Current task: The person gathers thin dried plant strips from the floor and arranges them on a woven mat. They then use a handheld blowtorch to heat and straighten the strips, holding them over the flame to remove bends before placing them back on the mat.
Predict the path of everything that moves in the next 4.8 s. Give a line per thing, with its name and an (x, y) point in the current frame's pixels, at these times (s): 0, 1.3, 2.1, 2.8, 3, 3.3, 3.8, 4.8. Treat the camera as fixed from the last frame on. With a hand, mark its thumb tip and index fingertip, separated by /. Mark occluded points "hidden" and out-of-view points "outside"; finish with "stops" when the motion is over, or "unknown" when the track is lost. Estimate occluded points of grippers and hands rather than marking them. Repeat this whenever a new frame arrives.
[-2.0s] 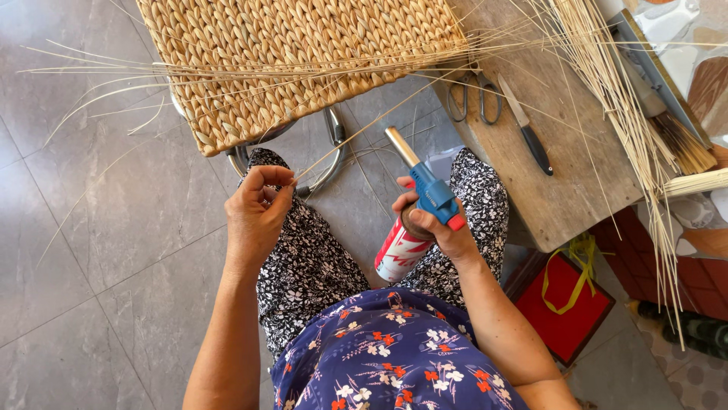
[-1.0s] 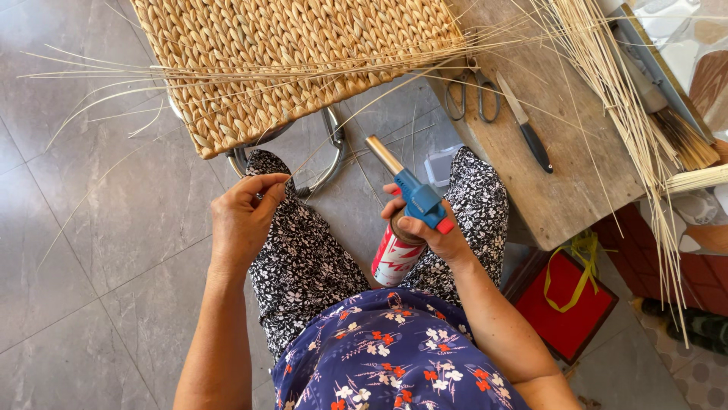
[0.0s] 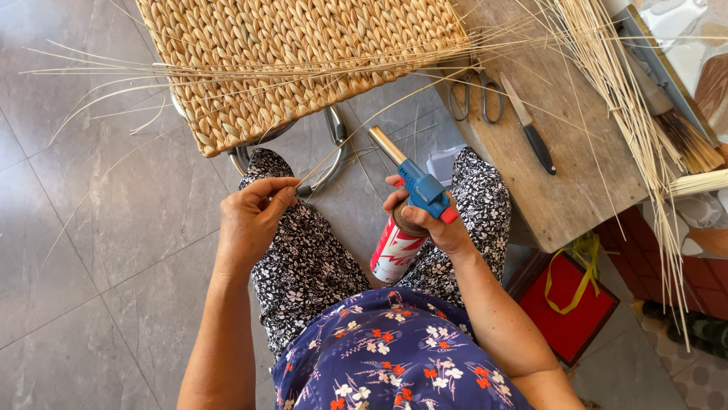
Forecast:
blue blowtorch on red gas canister: (412, 215) (408, 228) (397, 229) (388, 231) (410, 215) (430, 205) (431, 187) (421, 196)
long thin dried plant strip: (461, 69) (457, 60) (450, 58) (444, 60) (443, 61) (436, 64) (450, 99) (453, 100)
left hand: (291, 190)/(294, 181) (299, 179)/(308, 168) (281, 185)/(286, 157) (273, 181)/(268, 157) (263, 189)/(259, 163) (239, 209)/(238, 184) (217, 253)/(216, 226) (226, 227)/(226, 204)
right hand: (406, 211)/(395, 180) (399, 236)/(385, 201) (386, 239)/(370, 206) (378, 242)/(363, 208) (402, 216)/(393, 186) (424, 198)/(421, 170) (439, 180)/(416, 149) (430, 199)/(401, 148)

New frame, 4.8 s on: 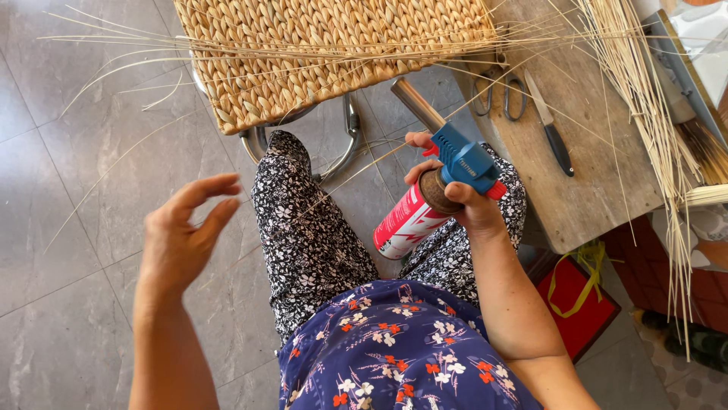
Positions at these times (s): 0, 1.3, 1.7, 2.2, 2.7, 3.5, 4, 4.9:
blue blowtorch on red gas canister: (442, 188) (507, 209) (510, 194) (475, 174) (503, 170) (509, 177) (505, 178) (502, 174)
long thin dried plant strip: (483, 91) outside hidden hidden hidden hidden hidden hidden
thin curved dried plant strip: hidden hidden hidden hidden hidden hidden (575, 68) (513, 59)
left hand: (244, 205)/(244, 183) outside (184, 12)/outside outside (392, 49)/(381, 44) (395, 63)/(391, 47) (433, 115)/(423, 90) (449, 72)/(456, 62)
right hand: (453, 190)/(424, 139) (524, 208)/(502, 162) (519, 194)/(501, 158) (471, 174)/(469, 142) (504, 166)/(510, 136) (509, 167)/(518, 139) (505, 170)/(513, 142) (499, 166)/(506, 138)

